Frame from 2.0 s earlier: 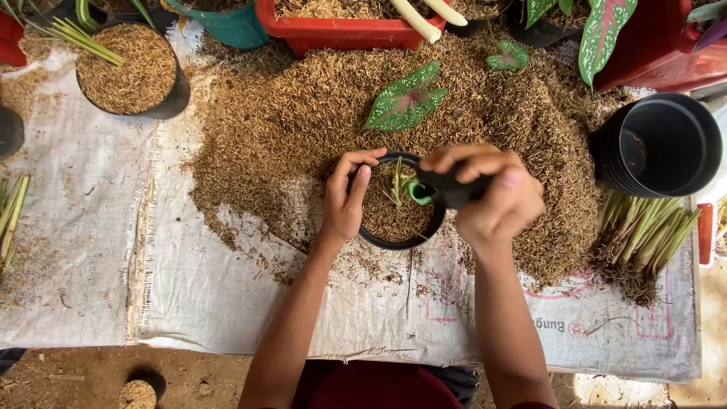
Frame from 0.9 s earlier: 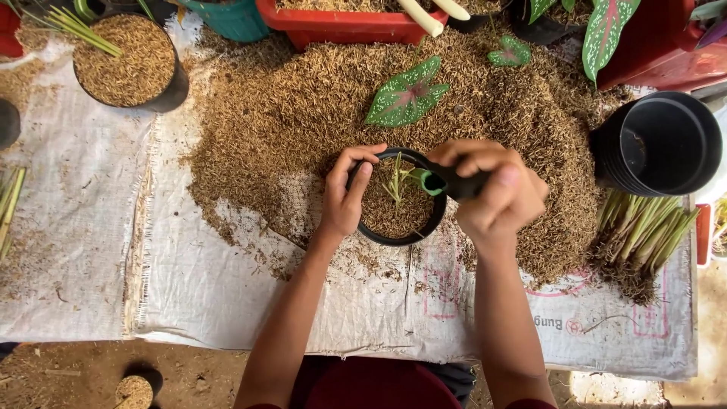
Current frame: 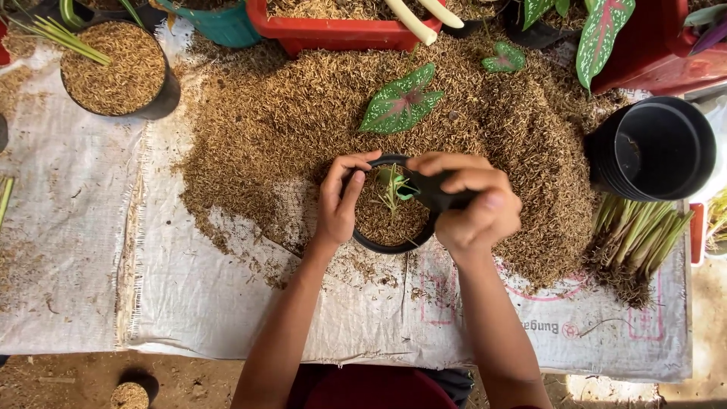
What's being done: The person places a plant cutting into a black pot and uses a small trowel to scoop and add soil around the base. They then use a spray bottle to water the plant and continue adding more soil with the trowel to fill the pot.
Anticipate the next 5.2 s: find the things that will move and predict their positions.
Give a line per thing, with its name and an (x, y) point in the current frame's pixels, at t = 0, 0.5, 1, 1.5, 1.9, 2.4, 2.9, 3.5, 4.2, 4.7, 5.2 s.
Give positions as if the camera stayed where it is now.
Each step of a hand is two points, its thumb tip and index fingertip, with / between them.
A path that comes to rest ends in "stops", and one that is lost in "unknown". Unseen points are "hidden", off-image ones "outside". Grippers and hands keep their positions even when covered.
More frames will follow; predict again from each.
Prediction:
black trowel with green handle: (432, 190) (435, 181) (436, 190) (448, 190) (460, 178) (456, 184) (468, 191) (452, 213) (451, 206) (451, 202) (453, 208)
green plant cutting: (392, 192) (392, 192) (392, 192) (392, 192) (392, 192) (392, 192) (392, 192) (392, 192) (398, 171) (397, 173) (392, 175)
left hand: (361, 169)/(373, 168) (359, 166)/(371, 166) (356, 166)/(370, 168) (361, 168)/(374, 170) (370, 184)/(380, 182) (370, 190)/(378, 186) (364, 187)/(370, 187) (385, 197)/(385, 174) (396, 197)/(389, 186) (397, 197)/(391, 185) (396, 202)/(395, 170)
right hand: (494, 190)/(442, 188) (512, 189)/(461, 180) (513, 199)/(460, 195) (513, 184)/(460, 187) (506, 163)/(455, 166) (492, 174)/(445, 180) (517, 174)/(470, 193) (494, 194)/(455, 226) (517, 195)/(467, 217) (522, 193)/(472, 212) (515, 191)/(472, 220)

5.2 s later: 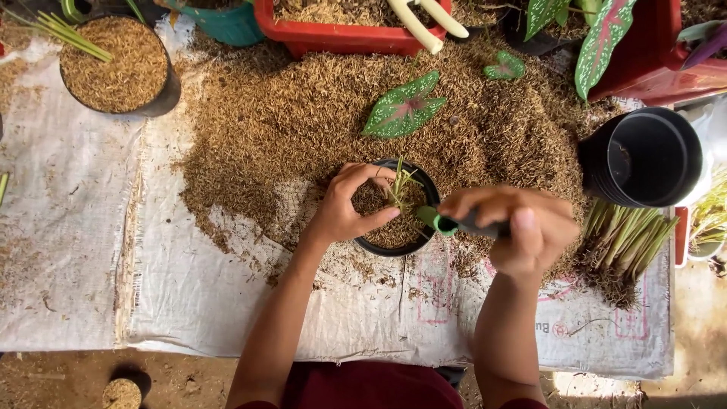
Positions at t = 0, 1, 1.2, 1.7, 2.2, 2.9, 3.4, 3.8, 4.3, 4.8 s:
black trowel with green handle: (460, 223) (419, 245) (414, 240) (434, 232) (444, 228) (457, 226) (458, 218) (468, 220) (454, 226) (429, 228)
green plant cutting: (398, 185) (402, 225) stops
left hand: (399, 209)/(399, 178) (369, 175)/(393, 172) (365, 173)/(387, 168) (367, 173)/(386, 169) (380, 176)/(386, 166) (400, 161)/(401, 160) (363, 175)/(365, 173) (356, 185)/(353, 183) (387, 160)/(387, 162) (382, 158)/(384, 165)
right hand: (520, 210)/(477, 234) (446, 225)/(423, 257) (466, 235)/(436, 259) (499, 227)/(453, 245) (499, 218)/(459, 239) (503, 208)/(461, 222) (509, 188)/(468, 208) (530, 205)/(481, 219) (498, 194)/(458, 211) (463, 207)/(429, 224)

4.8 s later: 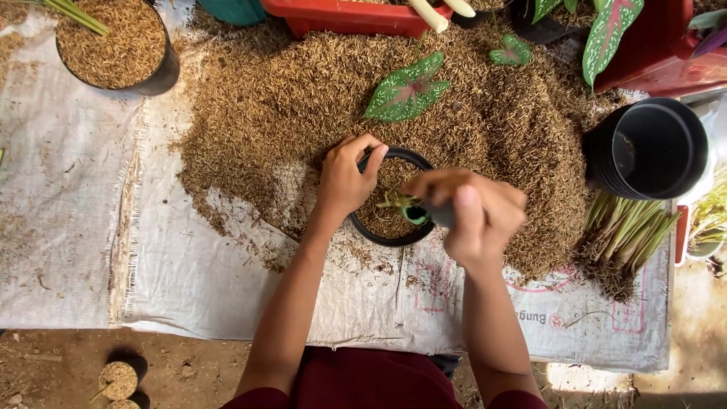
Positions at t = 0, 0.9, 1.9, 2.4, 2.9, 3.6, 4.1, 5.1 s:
small black plastic pot: (391, 198) (396, 197) (398, 200) (389, 200) (396, 201) (394, 201) (407, 195) (404, 198)
black trowel with green handle: (431, 211) (452, 194) (468, 192) (463, 202) (466, 191) (459, 206) (468, 188) (484, 208)
left hand: (384, 145)/(386, 153) (384, 145)/(387, 153) (384, 148)/(385, 152) (404, 152)/(394, 153) (399, 151)/(391, 155) (398, 152)/(398, 156) (386, 149)/(389, 152) (384, 154)/(409, 140)
right hand: (467, 189)/(431, 209) (500, 171)/(461, 189) (511, 159)/(472, 180) (509, 179)/(471, 200) (533, 174)/(483, 191) (490, 179)/(459, 204) (508, 160)/(473, 182) (530, 178)/(495, 207)

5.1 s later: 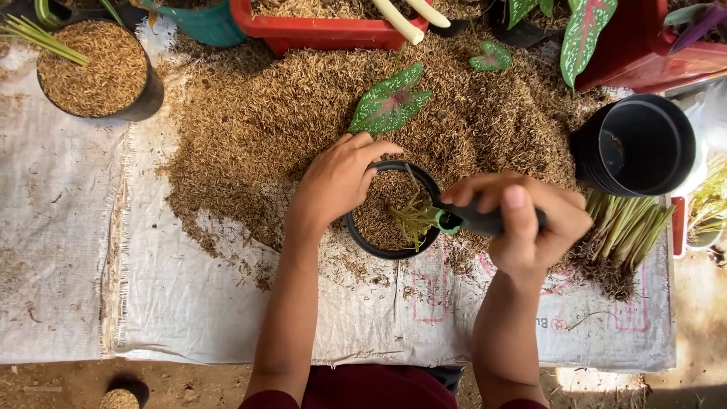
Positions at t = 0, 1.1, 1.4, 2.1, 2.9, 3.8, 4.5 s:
black trowel with green handle: (468, 219) (450, 215) (419, 220) (415, 237) (423, 241) (450, 228) (452, 208)
green plant cutting: (413, 218) (393, 178) (394, 175) (393, 174) (399, 199) stops
left hand: (371, 167)/(395, 152) (396, 193)/(385, 185) (402, 196)/(382, 193) (404, 201)/(386, 187) (412, 177)/(422, 151) (399, 166)/(418, 166) (404, 165)/(420, 168)
right hand: (510, 188)/(480, 217) (487, 194)/(470, 217) (454, 236)/(443, 253) (479, 252)/(461, 271) (468, 237)/(455, 264) (494, 199)/(472, 231) (489, 172)/(462, 202)

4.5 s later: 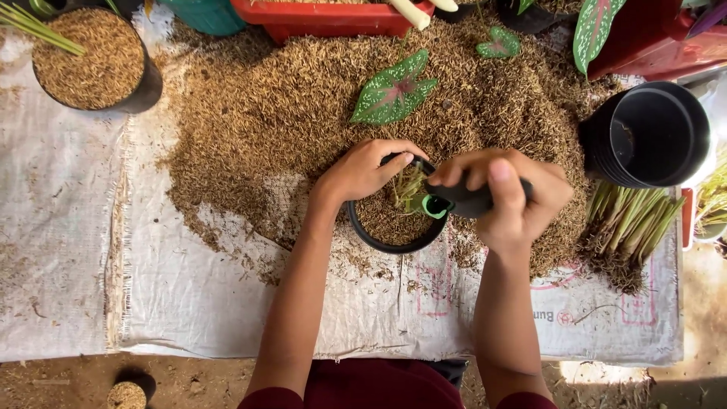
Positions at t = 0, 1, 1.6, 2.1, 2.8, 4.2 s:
black trowel with green handle: (458, 200) (462, 190) (454, 226) (528, 228) (492, 151) (477, 208)
right hand: (495, 163)/(468, 194) (501, 156)/(483, 179) (486, 215)/(473, 242) (633, 230)/(594, 236) (468, 146)/(488, 117) (503, 232)/(498, 213)

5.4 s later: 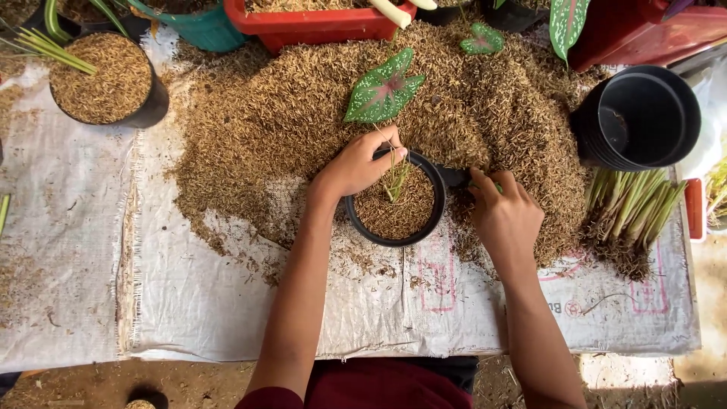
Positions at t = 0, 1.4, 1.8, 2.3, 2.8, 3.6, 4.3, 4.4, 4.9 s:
small black plastic pot: (395, 197) (395, 198) (393, 201) (390, 200) (390, 200) (383, 209) (390, 215) (388, 215) (383, 217)
black trowel with green handle: (461, 178) (448, 186) (456, 168) (445, 173) (468, 197) (458, 196) (443, 174) (442, 173) (451, 174)
left hand: (404, 153)/(398, 163) (363, 151)/(367, 155) (345, 185)/(364, 161) (342, 185)/(356, 165) (355, 171)/(360, 154) (338, 193)/(347, 176) (350, 194)/(361, 175) (355, 184)/(369, 171) (345, 194)/(354, 180)
right hand: (473, 183)/(473, 172) (474, 205)/(456, 193) (490, 195)/(476, 180) (484, 194)/(467, 184) (483, 218)/(484, 213) (470, 215)/(475, 209) (454, 185)/(456, 177) (456, 185)/(454, 178) (469, 188)/(469, 178)

